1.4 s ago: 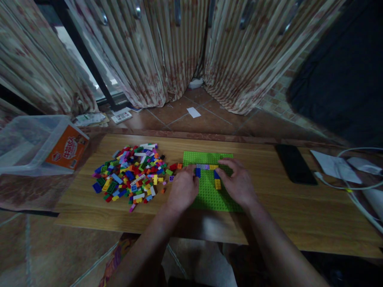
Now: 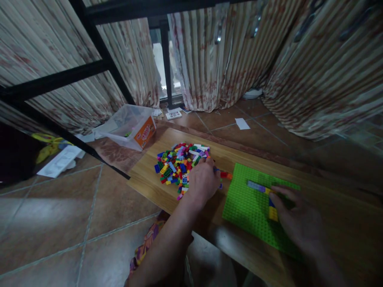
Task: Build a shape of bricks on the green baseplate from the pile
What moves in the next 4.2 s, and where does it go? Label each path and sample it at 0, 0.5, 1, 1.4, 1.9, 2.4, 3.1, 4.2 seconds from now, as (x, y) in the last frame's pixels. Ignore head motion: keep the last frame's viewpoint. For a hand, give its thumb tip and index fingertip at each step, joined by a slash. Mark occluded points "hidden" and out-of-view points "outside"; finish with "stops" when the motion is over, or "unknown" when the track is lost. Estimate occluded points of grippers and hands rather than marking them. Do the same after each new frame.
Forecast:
dark green brick: hidden hidden hidden (166, 159) (250, 190) (256, 190) (251, 187) (246, 178)
left hand: (216, 170)/(214, 168) (163, 173)/(169, 168) (167, 174)/(170, 169) (170, 163)/(171, 159) (253, 184)/(253, 183) (245, 181)/(248, 177) (244, 187)/(247, 184) (243, 183)/(246, 182)
right hand: (272, 194)/(270, 189) (268, 193)/(267, 190) (268, 193)/(266, 190) (272, 192)/(268, 189) (263, 198)/(263, 185) (259, 197)/(258, 187) (255, 194)/(253, 184) (262, 189)/(260, 180)

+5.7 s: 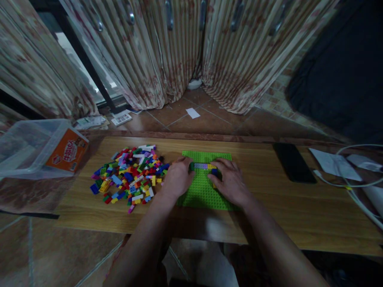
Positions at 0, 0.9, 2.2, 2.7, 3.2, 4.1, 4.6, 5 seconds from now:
green baseplate: (208, 179) (208, 179) (216, 181) stops
left hand: (191, 172)/(193, 163) (190, 172)/(196, 159) (188, 168)/(193, 156) (190, 168)/(194, 164) (193, 173)/(197, 166) (196, 172)/(199, 169) (195, 169)/(198, 168) (195, 170)/(197, 171)
right hand: (210, 174)/(210, 164) (210, 174)/(210, 165) (230, 164)/(223, 160) (232, 163)/(225, 161) (216, 170)/(208, 167) (210, 175)/(199, 168) (210, 175)/(199, 167) (211, 179)/(198, 168)

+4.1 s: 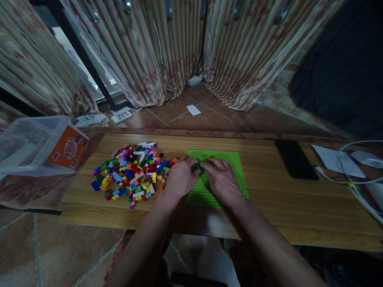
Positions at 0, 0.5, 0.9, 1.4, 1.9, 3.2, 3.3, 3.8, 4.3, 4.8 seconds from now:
blue square brick: (166, 163) (166, 163) (166, 163) (166, 163) (166, 163) hidden hidden hidden (163, 161) (193, 171)
left hand: (196, 169)/(199, 166) (196, 166)/(198, 165) (195, 167)/(197, 168) (190, 170)/(195, 162) (198, 183)/(200, 168) (166, 163)/(174, 157) (160, 162)/(167, 155) (156, 169)/(165, 159) (158, 163)/(162, 156) (194, 173)/(199, 172)
right hand: (211, 172)/(199, 165) (210, 172)/(199, 164) (212, 176)/(198, 165) (221, 169)/(207, 157) (215, 173)/(200, 163) (235, 159)/(227, 151) (237, 158)/(230, 152) (232, 159)/(226, 156) (230, 159)/(223, 157) (230, 159)/(222, 157)

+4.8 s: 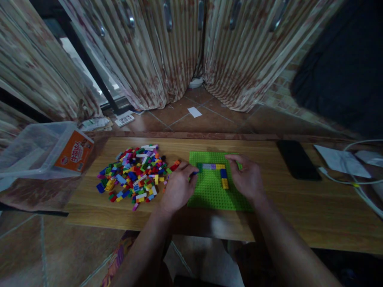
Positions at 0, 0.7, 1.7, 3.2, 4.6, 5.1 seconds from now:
left hand: (196, 175)/(200, 174) (196, 181)/(200, 165) (196, 181)/(199, 165) (197, 180)/(198, 163) (197, 180)/(202, 175) (198, 180)/(202, 176)
right hand: (231, 160)/(223, 158) (227, 161)/(219, 161) (204, 176)/(199, 175) (237, 159)/(231, 158) (233, 161)/(226, 160) (230, 162)/(224, 161)

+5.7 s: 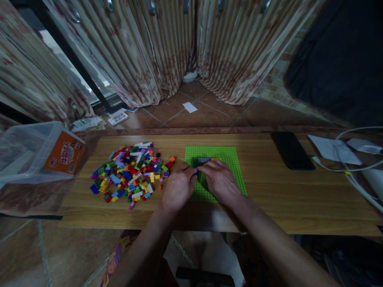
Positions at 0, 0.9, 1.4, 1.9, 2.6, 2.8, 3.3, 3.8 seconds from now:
left hand: (194, 176)/(199, 175) (196, 179)/(200, 176) (182, 165)/(189, 160) (195, 168)/(195, 173) (196, 170)/(195, 174) (197, 171)/(196, 174) (165, 157)/(170, 162) (133, 157)/(135, 153)
right hand: (204, 172)/(194, 171) (203, 177)/(195, 175) (227, 155)/(220, 152) (221, 163)/(220, 160) (220, 166)/(219, 162) (221, 163)/(222, 161) (205, 164)/(205, 162) (199, 167)/(199, 164)

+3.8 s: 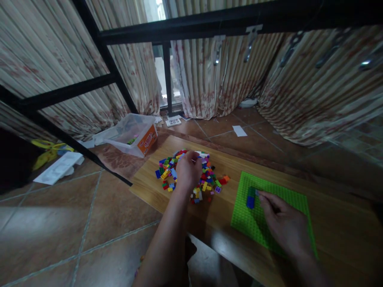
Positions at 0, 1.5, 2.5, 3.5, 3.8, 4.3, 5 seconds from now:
small blue brick: hidden (191, 182) (275, 218) stops
left hand: (199, 160)/(201, 158) (194, 186)/(190, 176) (269, 213)/(275, 215) (271, 220)/(277, 221) stops
right hand: (261, 197)/(258, 194) (306, 197)/(294, 192) (310, 205)/(297, 201) (285, 221)/(284, 227) (281, 222)/(283, 227) (279, 221)/(281, 226) (282, 218)/(286, 230)

